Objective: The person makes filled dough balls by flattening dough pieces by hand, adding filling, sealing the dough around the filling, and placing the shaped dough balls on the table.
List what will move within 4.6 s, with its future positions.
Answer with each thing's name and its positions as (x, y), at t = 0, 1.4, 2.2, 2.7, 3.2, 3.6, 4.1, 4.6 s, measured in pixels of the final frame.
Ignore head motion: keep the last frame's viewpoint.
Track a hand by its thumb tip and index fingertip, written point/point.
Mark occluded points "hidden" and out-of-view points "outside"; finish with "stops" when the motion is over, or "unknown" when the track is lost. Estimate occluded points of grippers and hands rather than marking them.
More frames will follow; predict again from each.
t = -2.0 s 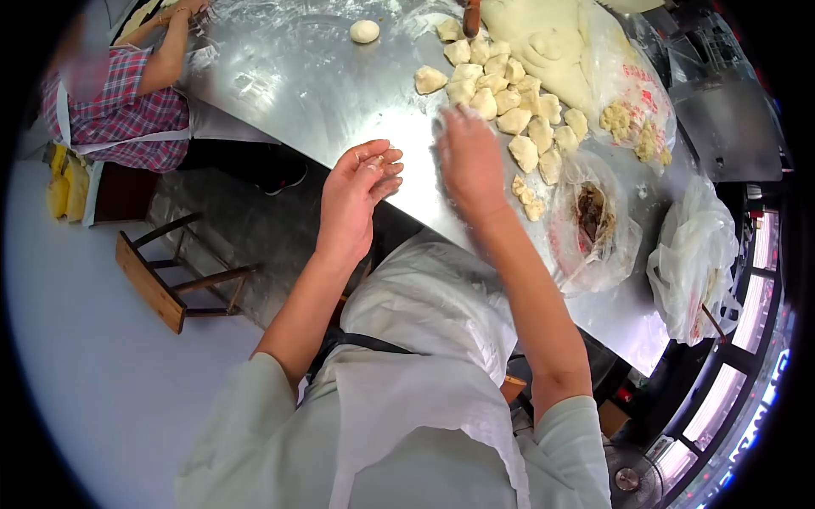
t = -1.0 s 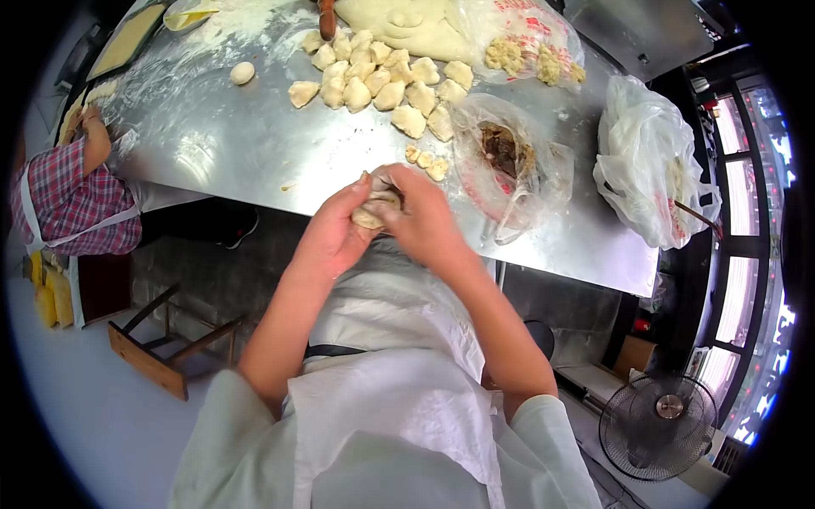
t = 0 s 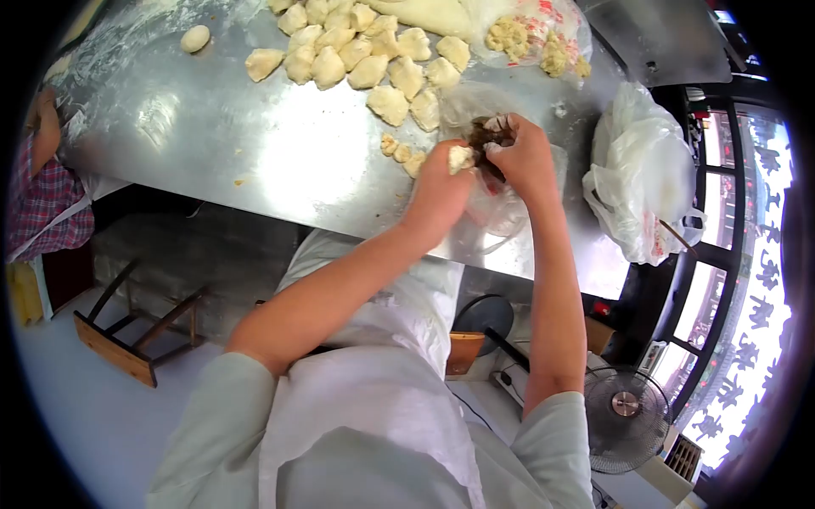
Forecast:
pale dough piece: (460, 159) (408, 173) (428, 198) (452, 222) (464, 222) (441, 230) (430, 211) (404, 226)
lump of dark brown filling: (490, 140) (415, 170) (435, 198) (458, 220) (468, 225) (444, 225) (433, 207) (406, 217)
left hand: (467, 173)/(466, 146) (402, 160)/(418, 145) (428, 192)/(443, 173) (448, 216)/(462, 205) (468, 224)/(481, 225) (426, 216)/(450, 215) (438, 218)/(444, 224) (389, 206)/(416, 205)
right hand: (489, 148)/(492, 134) (454, 203)/(470, 179) (447, 217)/(456, 200) (435, 248)/(476, 197) (443, 235)/(457, 194) (425, 255)/(459, 192) (410, 236)/(436, 186) (399, 256)/(431, 182)

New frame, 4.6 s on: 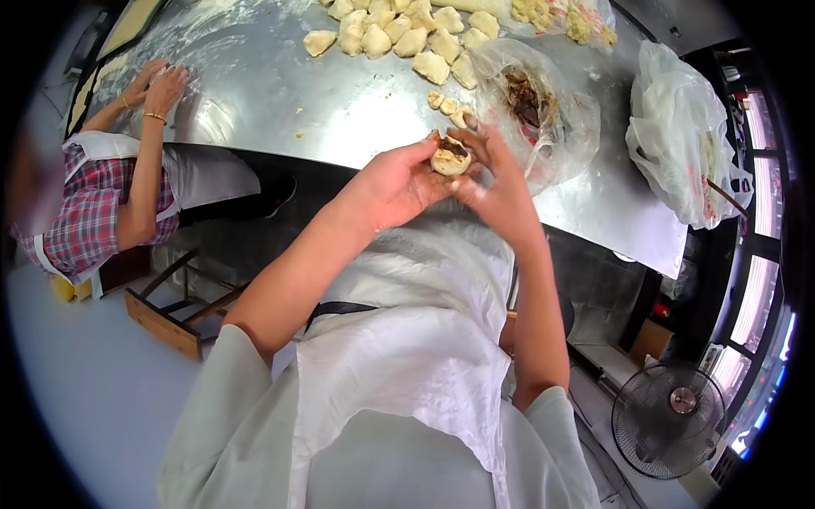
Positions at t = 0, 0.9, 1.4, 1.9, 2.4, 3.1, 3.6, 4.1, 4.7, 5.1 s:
pale dough piece: (450, 157) (451, 167) (451, 162) (459, 166) (445, 157) (453, 156) (449, 140) (451, 154) (443, 155) (435, 142)
left hand: (435, 138)/(460, 141) (436, 148)/(458, 150) (455, 159)/(467, 154) (447, 163)/(461, 161) (447, 162)/(461, 154) (441, 139)/(460, 144) (460, 149)/(463, 158) (436, 137)/(456, 141) (433, 146)/(448, 146) (410, 125)/(438, 130)
right hand: (445, 180)/(471, 117) (437, 180)/(450, 117) (439, 177)/(449, 140) (440, 178)/(441, 137) (450, 158)/(442, 137) (442, 174)/(458, 126) (442, 163)/(447, 122) (437, 168)/(457, 117) (426, 168)/(432, 128) (421, 147)/(425, 122)

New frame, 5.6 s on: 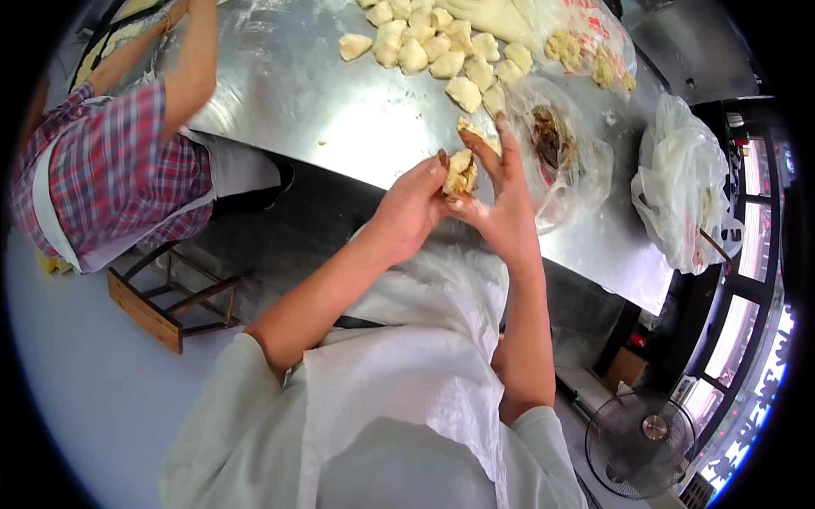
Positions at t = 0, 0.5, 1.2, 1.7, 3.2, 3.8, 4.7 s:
pale dough piece: (460, 173) (468, 183) (505, 208) (512, 204) hidden (413, 136) outside
left hand: (439, 165)/(463, 163) (451, 172)/(476, 166) (465, 176)/(493, 183) (468, 178)/(496, 183) (472, 176)/(476, 133) (345, 112)/(350, 103) (354, 121)/(357, 94)
right hand: (445, 194)/(494, 120) (471, 170)/(468, 143) (484, 201)/(508, 138) (486, 177)/(494, 143) (522, 182)/(507, 173) (421, 167)/(434, 126) (278, 23)/outside

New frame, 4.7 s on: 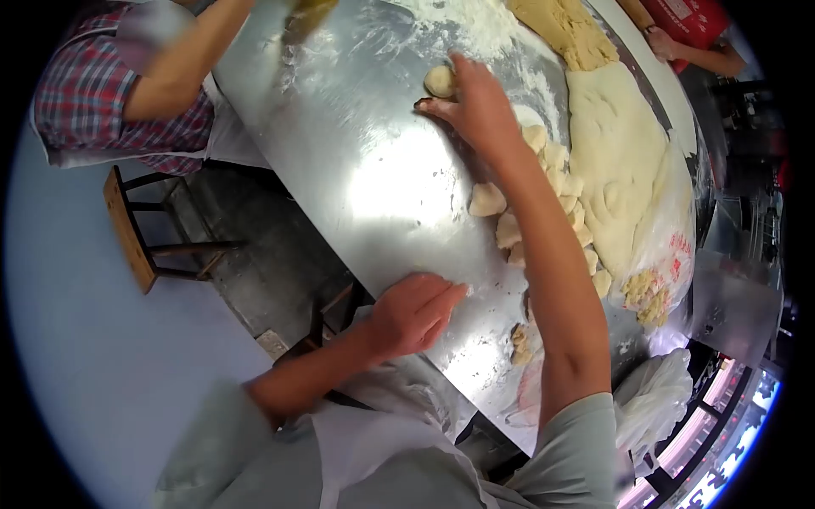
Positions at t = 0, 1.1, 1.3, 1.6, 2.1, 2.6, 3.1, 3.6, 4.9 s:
pale dough piece: (441, 81) (383, 17) stops
pale dough piece: (539, 307) (539, 307) (539, 307) (539, 307) (539, 307) (539, 307) (543, 316) (482, 326) (478, 326)
left hand: (442, 304)/(463, 290) (444, 305)/(466, 290) (448, 303)/(470, 295) (462, 325)/(485, 317) (549, 328)/(577, 299) (514, 353)/(538, 325) (505, 350)/(515, 318) (493, 353)/(509, 310) (440, 353)/(450, 329)
right hand: (429, 99)/(452, 56) (613, 145)/(603, 168) (625, 269)/(607, 278) (603, 272)/(612, 272) (573, 342)/(572, 333) (575, 346)/(582, 334) (535, 328)/(560, 323) (483, 362)/(503, 342) (488, 342)/(498, 331)

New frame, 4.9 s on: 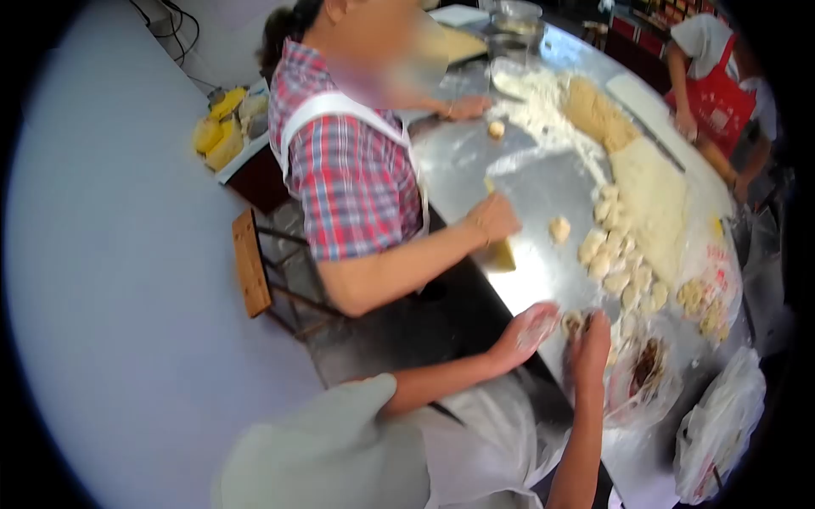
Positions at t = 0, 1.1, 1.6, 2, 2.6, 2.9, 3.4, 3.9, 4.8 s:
pale dough piece: (573, 324) (582, 336) (597, 351) (635, 349) stops
left hand: (549, 328)/(555, 311) (586, 315)/(595, 332) (610, 350)/(616, 346) (640, 349)/(649, 338) (630, 359)/(639, 341) stops
right hand: (582, 327)/(588, 317) (614, 355)/(623, 354) (651, 381)/(661, 369) (647, 377)/(652, 368) (647, 374)/(658, 361) (654, 379)/(658, 370) (657, 374)/(655, 372) (653, 369)/(655, 367) (644, 365)/(652, 356)

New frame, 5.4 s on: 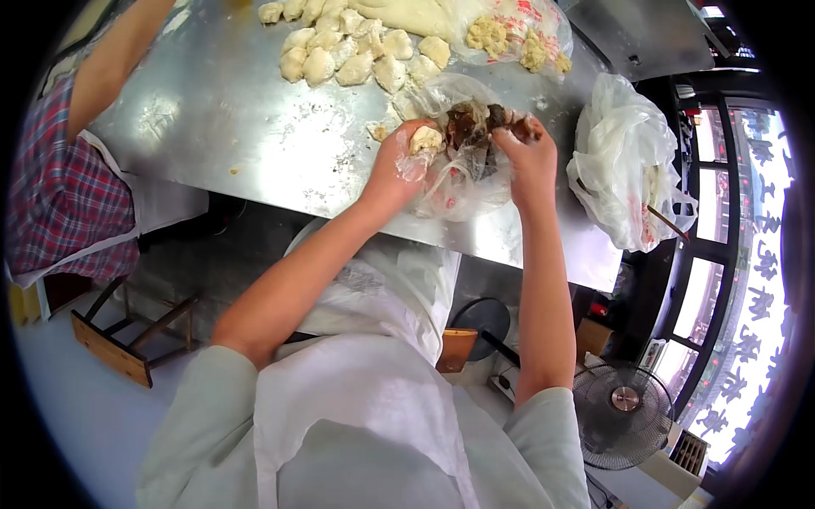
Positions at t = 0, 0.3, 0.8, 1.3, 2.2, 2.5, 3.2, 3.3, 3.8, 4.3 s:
pale dough piece: (425, 141) (422, 162) (400, 168) (394, 177) (376, 167) (368, 166) (405, 192) (403, 194) (428, 202) (421, 208)
lump of dark brown filling: (499, 118) (432, 151) (413, 174) (402, 174) (386, 165) (372, 171) (412, 191) (411, 196) (436, 203) hidden
left hand: (430, 151)/(435, 126) (410, 141)/(436, 131) (393, 154)/(411, 142) (384, 164)/(405, 147) (370, 158)/(386, 136) (362, 156)/(380, 134) (398, 184)/(407, 170) (404, 191)/(415, 177) (396, 182)/(420, 191) (429, 189)/(438, 192)
right hand: (494, 132)/(499, 120) (447, 168)/(444, 143) (433, 189)/(435, 173) (412, 191)/(416, 178) (418, 179)/(419, 154) (380, 202)/(379, 170) (384, 213)/(419, 152) (382, 221)/(413, 162) (411, 206)/(438, 143) (395, 215)/(423, 169)

